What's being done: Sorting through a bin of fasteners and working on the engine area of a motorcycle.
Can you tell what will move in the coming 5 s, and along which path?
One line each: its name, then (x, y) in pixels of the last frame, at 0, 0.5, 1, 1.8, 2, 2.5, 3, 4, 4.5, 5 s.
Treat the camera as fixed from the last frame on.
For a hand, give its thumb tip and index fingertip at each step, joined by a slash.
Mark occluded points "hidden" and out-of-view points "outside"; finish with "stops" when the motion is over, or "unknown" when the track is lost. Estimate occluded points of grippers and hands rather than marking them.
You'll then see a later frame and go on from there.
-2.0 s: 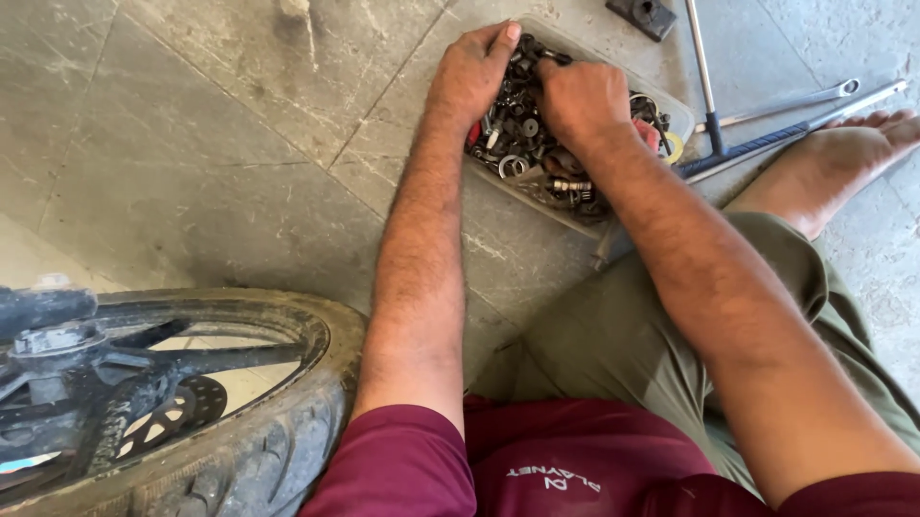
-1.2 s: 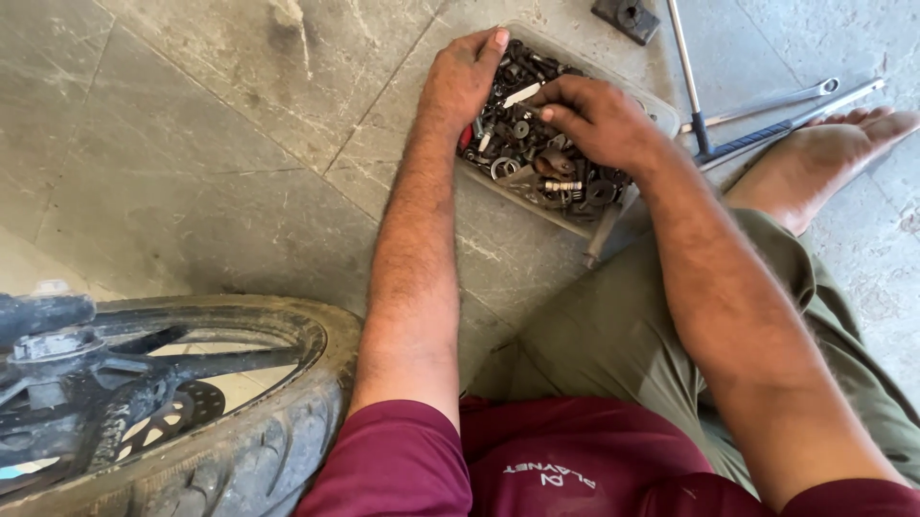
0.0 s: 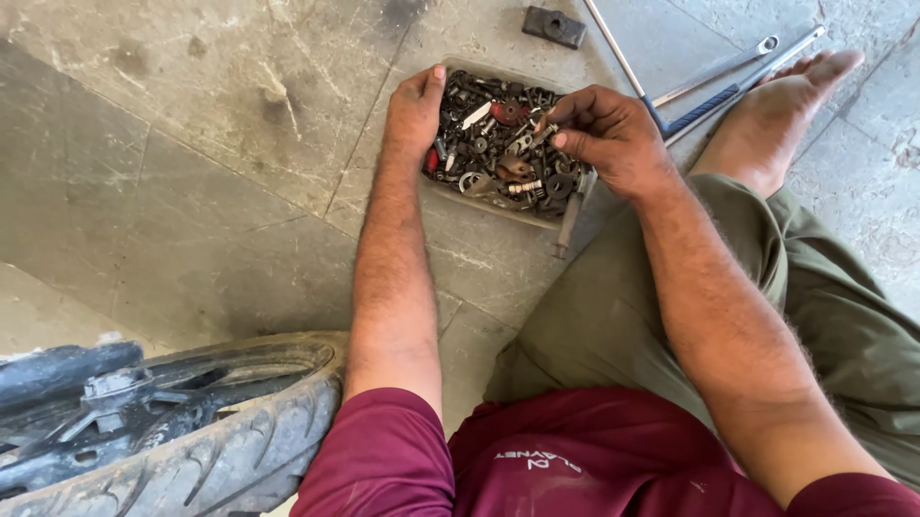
small metal bolt: (545, 134) (571, 108) hidden hidden hidden hidden hidden hidden hidden hidden
right hand: (557, 140)/(555, 119) (578, 103)/(578, 86) (529, 133)/(519, 117) (493, 142)/(486, 113) (515, 126)/(509, 78) (511, 142)/(494, 102) (477, 142)/(459, 100) (491, 178)/(496, 170) (453, 176)/(437, 158) (484, 152)/(481, 144)

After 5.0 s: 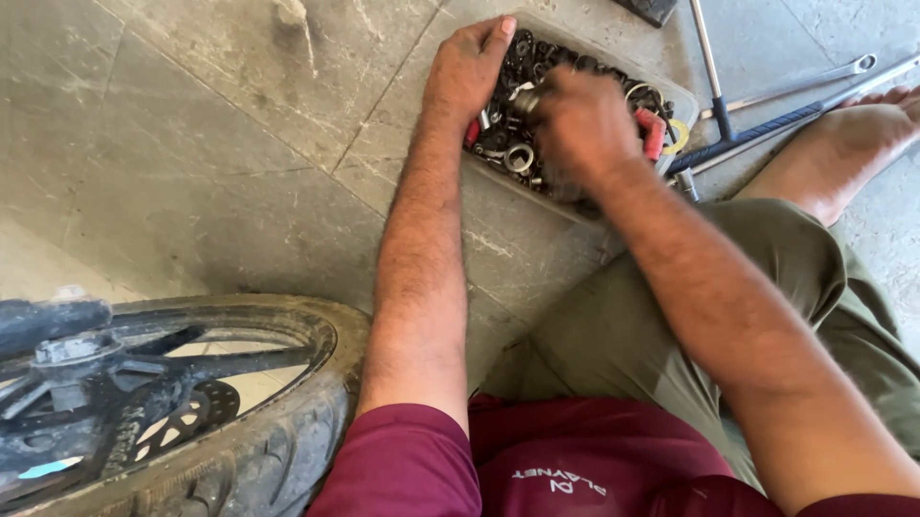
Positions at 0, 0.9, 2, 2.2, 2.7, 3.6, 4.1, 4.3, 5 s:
left hand: (510, 16)/(502, 17) (510, 11)/(501, 12) (508, 9)/(500, 18) (510, 13)/(500, 21) (506, 3)/(497, 14) stops
right hand: (542, 126)/(540, 115) (574, 92)/(565, 84) (524, 157)/(522, 89) (542, 91)/(539, 55) (536, 167)/(518, 66) (521, 124)/(527, 87) (528, 145)/(522, 60) (523, 137)/(521, 38) (529, 156)/(527, 35)

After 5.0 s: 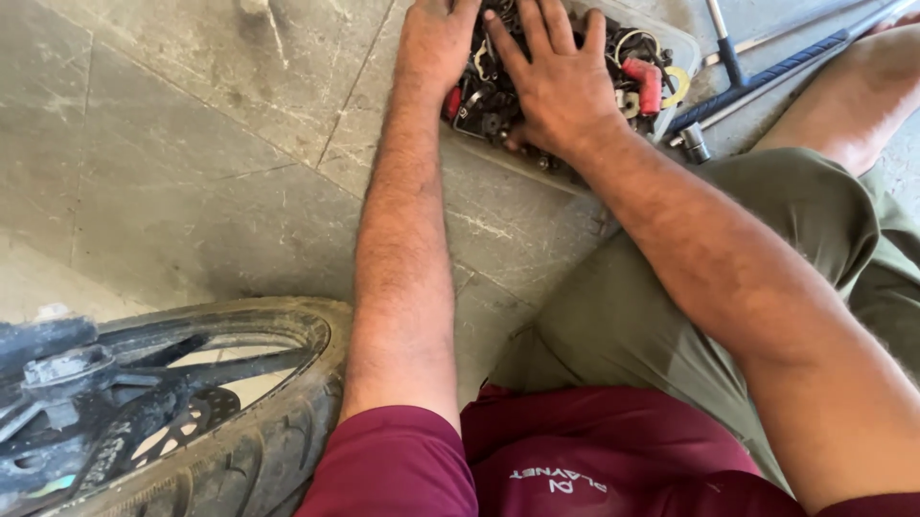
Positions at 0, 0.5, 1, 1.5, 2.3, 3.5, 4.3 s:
right hand: (515, 141)/(495, 16) (538, 142)/(515, 24) (524, 62)/outside (515, 127)/outside (526, 92)/outside (563, 98)/(515, 3) (531, 84)/outside

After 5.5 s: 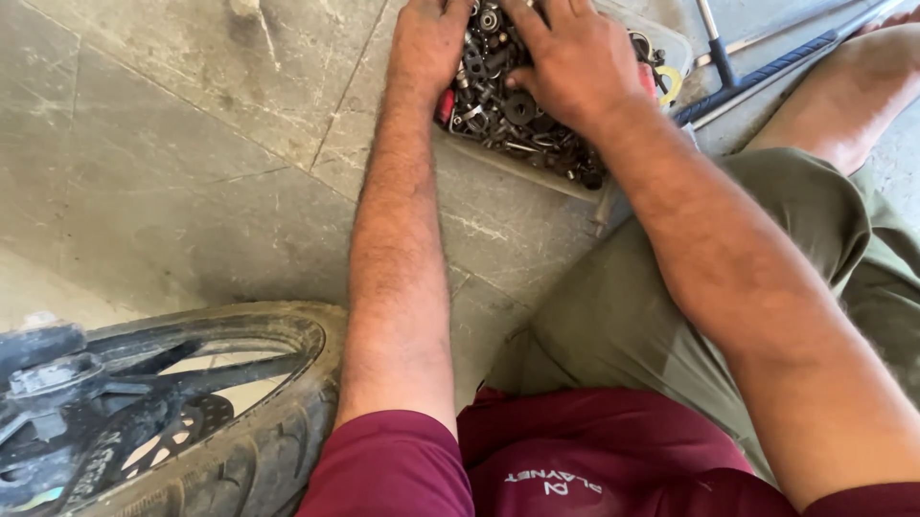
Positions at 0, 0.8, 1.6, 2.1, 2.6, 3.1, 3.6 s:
right hand: (516, 96)/outside (545, 53)/(553, 11) (563, 43)/(559, 31) (559, 77)/(551, 41) (549, 103)/(531, 44) (526, 29)/(548, 7) (560, 26)/(556, 12)

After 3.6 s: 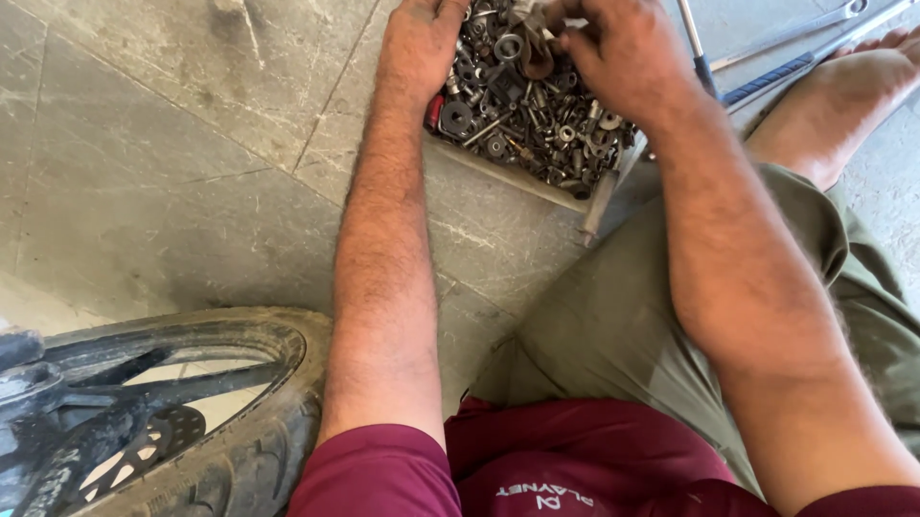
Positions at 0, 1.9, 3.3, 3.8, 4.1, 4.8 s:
left hand: outside outside outside (515, 55)/(521, 10) (534, 124)/(546, 70) (515, 99)/(555, 61)
right hand: (566, 38)/(563, 24) (541, 75)/(546, 56) outside outside outside/(668, 1) outside

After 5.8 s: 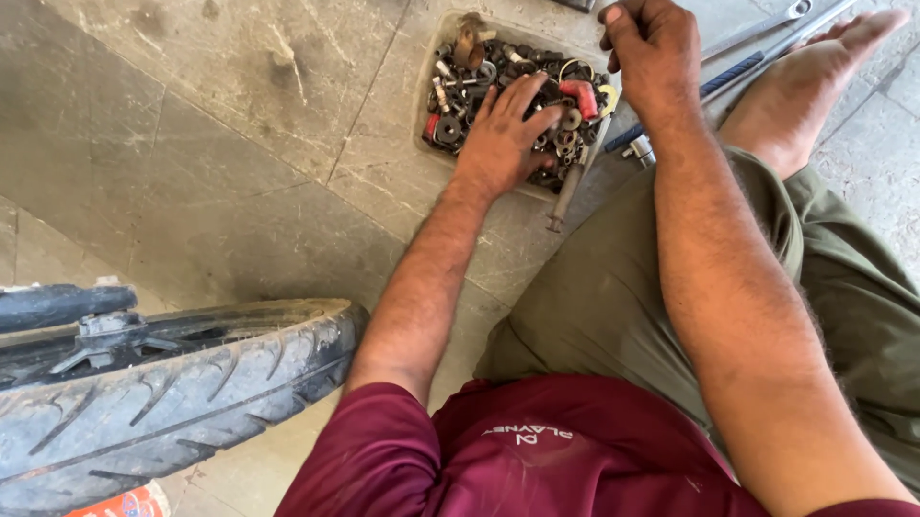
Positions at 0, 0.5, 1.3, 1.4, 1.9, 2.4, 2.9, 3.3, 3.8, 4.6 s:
grey hose with metal end: (566, 192) (566, 192) (566, 192) (566, 192) (566, 192) (528, 141) (494, 95) (442, 93) stops
left hand: (547, 163)/(563, 110) (519, 128)/(535, 96) (554, 171)/(583, 98) (553, 171)/(573, 94) (514, 127)/(495, 97) (596, 195)/(575, 143) (446, 113)/(445, 70) (551, 163)/(560, 153) (541, 166)/(565, 145) (550, 150)/(554, 142)

